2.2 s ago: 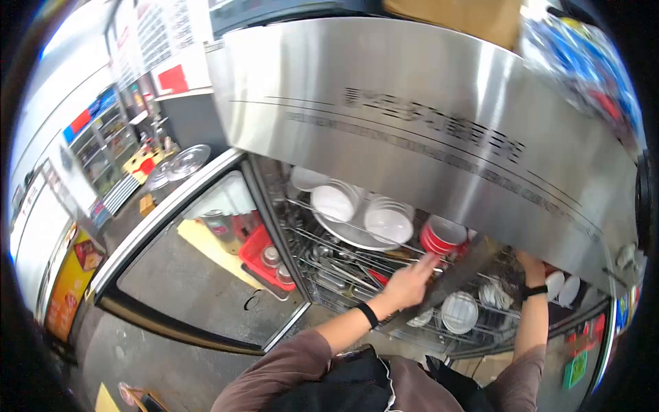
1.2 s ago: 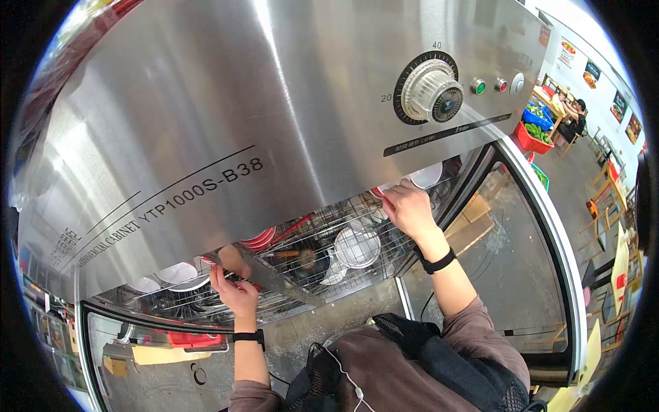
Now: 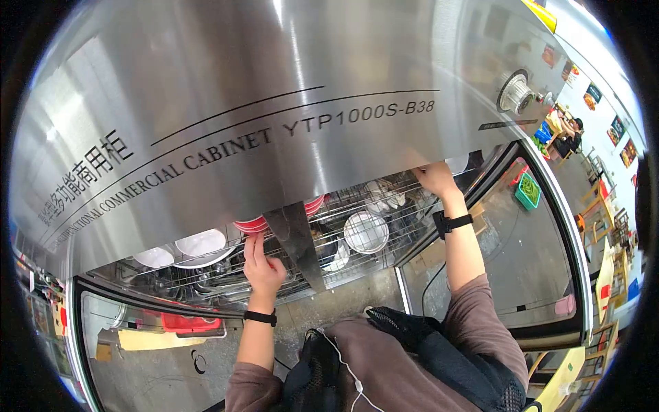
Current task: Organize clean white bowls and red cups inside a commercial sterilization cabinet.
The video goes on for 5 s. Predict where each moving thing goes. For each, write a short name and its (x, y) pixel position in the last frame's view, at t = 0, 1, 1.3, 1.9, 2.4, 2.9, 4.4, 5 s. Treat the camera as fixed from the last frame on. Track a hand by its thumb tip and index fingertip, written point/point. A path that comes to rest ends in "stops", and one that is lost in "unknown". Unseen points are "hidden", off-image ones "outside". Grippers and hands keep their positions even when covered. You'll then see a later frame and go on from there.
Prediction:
red bowl with white inside: hidden hidden (402, 174) (425, 168) hidden hidden hidden hidden
right hand: (412, 169)/(412, 158) (339, 165)/(341, 154) (402, 183)/(405, 176) (429, 178)/(430, 177) (410, 171)/(407, 165) (414, 175)/(416, 168) (421, 182)/(425, 178) (420, 182)/(428, 182)

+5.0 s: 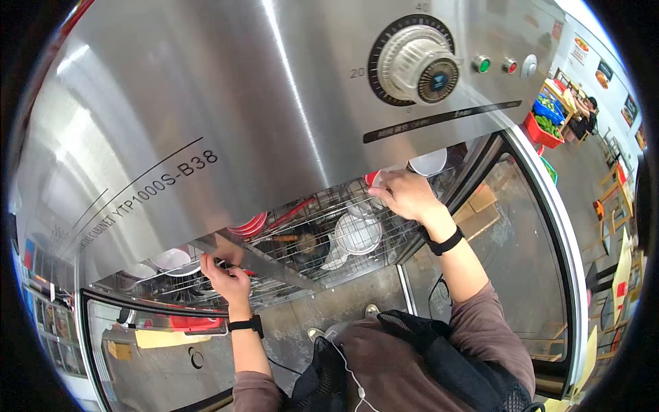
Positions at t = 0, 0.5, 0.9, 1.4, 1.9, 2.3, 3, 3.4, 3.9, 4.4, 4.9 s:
red bowl with white inside: (378, 178) (374, 178) (391, 173) (391, 173) (391, 173) (391, 173) hidden hidden hidden hidden hidden
red bowl with white inside: hidden hidden (241, 225) (237, 225) (335, 190) hidden hidden hidden hidden hidden hidden
red bowl with white inside: hidden hidden hidden hidden hidden hidden hidden hidden hidden (320, 201) (332, 195)
right hand: (373, 192)/(389, 189) (361, 187)/(372, 185) (255, 233)/(251, 219) (248, 231)/(244, 219) (330, 192)/(328, 184) (321, 197)/(322, 187) (317, 194)/(321, 170) (292, 208)/(292, 191) (248, 232)/(245, 223) (324, 215)/(326, 211) (322, 212)/(341, 203)

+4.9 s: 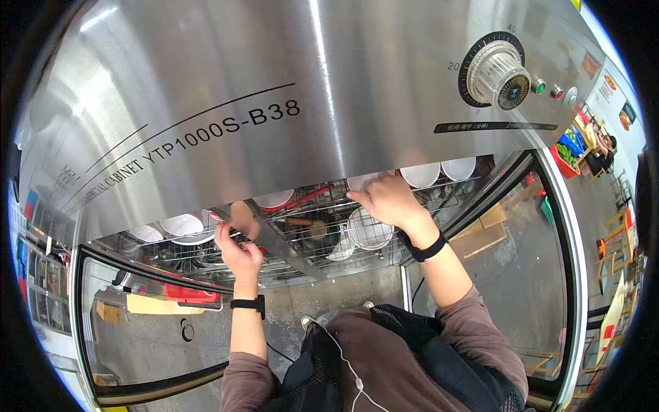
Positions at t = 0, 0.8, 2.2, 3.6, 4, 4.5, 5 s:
red bowl with white inside: (274, 200) (274, 200) (361, 185) hidden hidden hidden hidden
red bowl with white inside: hidden hidden hidden hidden hidden (341, 185) (363, 185)
right hand: (351, 198)/(370, 193) (354, 178)/(360, 166) (362, 191)/(363, 185) (280, 162)/(283, 148) (282, 153)/(283, 140) (332, 200)/(333, 194) (362, 194)/(367, 196)

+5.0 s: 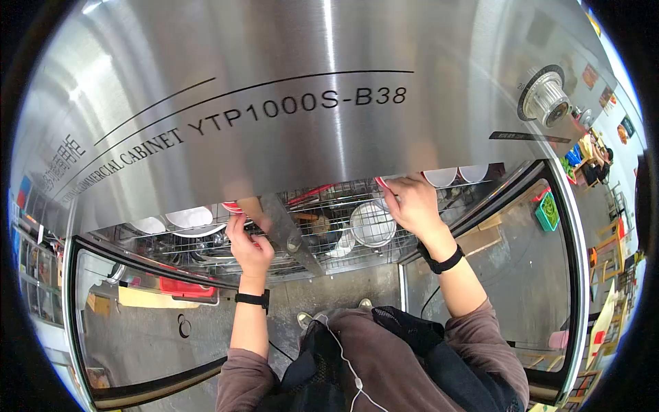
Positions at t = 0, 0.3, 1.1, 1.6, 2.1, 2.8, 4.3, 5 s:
red bowl with white inside: hidden hidden hidden hidden hidden hidden (307, 190) (404, 180)
right hand: (388, 191)/(392, 192) (376, 193)/(386, 187) (314, 178)/(316, 165) (300, 150)/(309, 132) (376, 192)/(378, 189) (383, 192)/(391, 190) (319, 185)/(319, 173) (405, 206)/(396, 186)

